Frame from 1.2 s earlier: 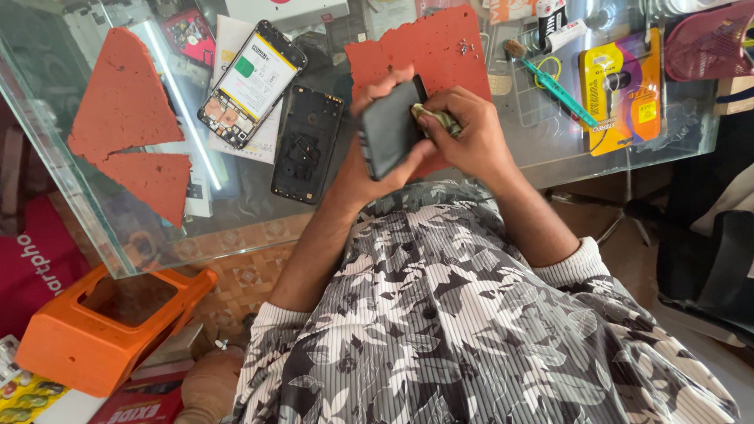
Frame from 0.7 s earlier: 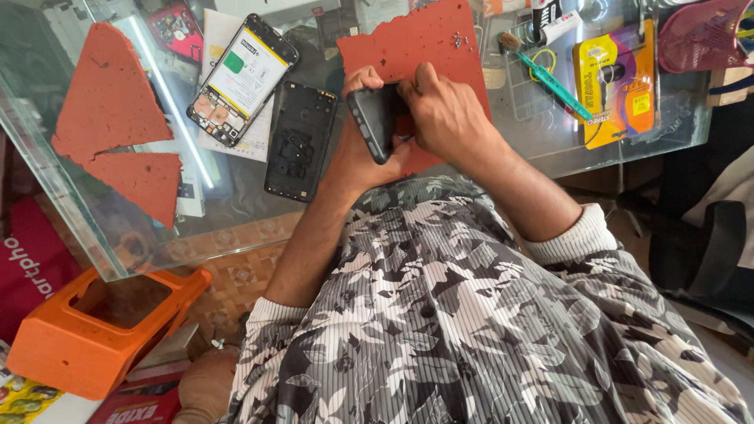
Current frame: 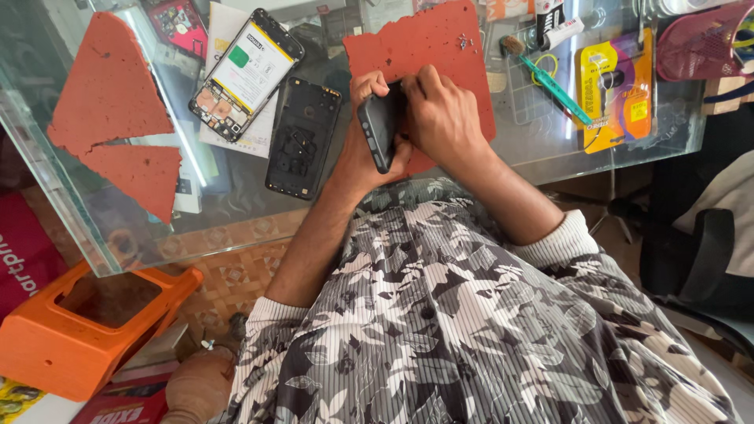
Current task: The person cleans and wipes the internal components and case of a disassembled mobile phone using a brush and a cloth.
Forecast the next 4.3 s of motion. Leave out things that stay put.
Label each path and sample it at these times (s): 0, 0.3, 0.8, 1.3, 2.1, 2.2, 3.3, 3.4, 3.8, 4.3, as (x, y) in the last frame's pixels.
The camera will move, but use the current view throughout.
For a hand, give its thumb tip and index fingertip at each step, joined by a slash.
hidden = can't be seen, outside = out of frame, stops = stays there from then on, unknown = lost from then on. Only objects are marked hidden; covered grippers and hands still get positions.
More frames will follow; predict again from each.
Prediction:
black phone case: (382, 125) (382, 125) (393, 127) (418, 144) (423, 159) (421, 160) (412, 138) (419, 133) (429, 144) (434, 132)
small green cloth: (426, 105) (432, 112) (442, 125) (437, 88) (429, 88) (428, 92) (408, 130) (413, 120) (423, 81) (431, 79)
left hand: (400, 141)/(382, 88) (398, 138)/(391, 108) (430, 163)/(381, 93) (404, 176)/(401, 120) (406, 107)/(405, 96) (407, 106)/(405, 94) (394, 99)/(396, 87) (393, 96)/(397, 86) (406, 105)/(411, 98) (405, 101)/(409, 94)
right hand: (414, 109)/(410, 87) (431, 143)/(416, 131) (441, 123)/(437, 109) (442, 100)/(433, 84) (431, 111)/(431, 87) (431, 112)/(434, 88) (412, 150)/(407, 138) (415, 138)/(411, 125) (421, 102)/(418, 79) (420, 105)/(436, 73)

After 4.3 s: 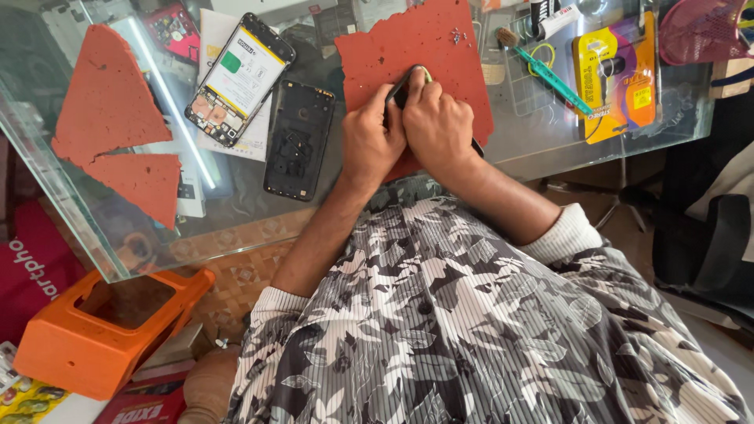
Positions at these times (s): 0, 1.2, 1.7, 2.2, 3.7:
black phone case: (426, 127) (427, 128) (426, 131) (416, 116) (315, 143)
small green cloth: (422, 74) (433, 76) (449, 107) (461, 139) (354, 198)
left hand: (395, 98)/(399, 90) (393, 98)/(398, 89) (390, 95)/(392, 83) (384, 85)/(380, 78) (259, 98)/(293, 32)
right hand: (412, 101)/(426, 68) (416, 99)/(432, 74) (453, 122)/(460, 117) (465, 166)/(455, 154) (389, 198)/(364, 196)

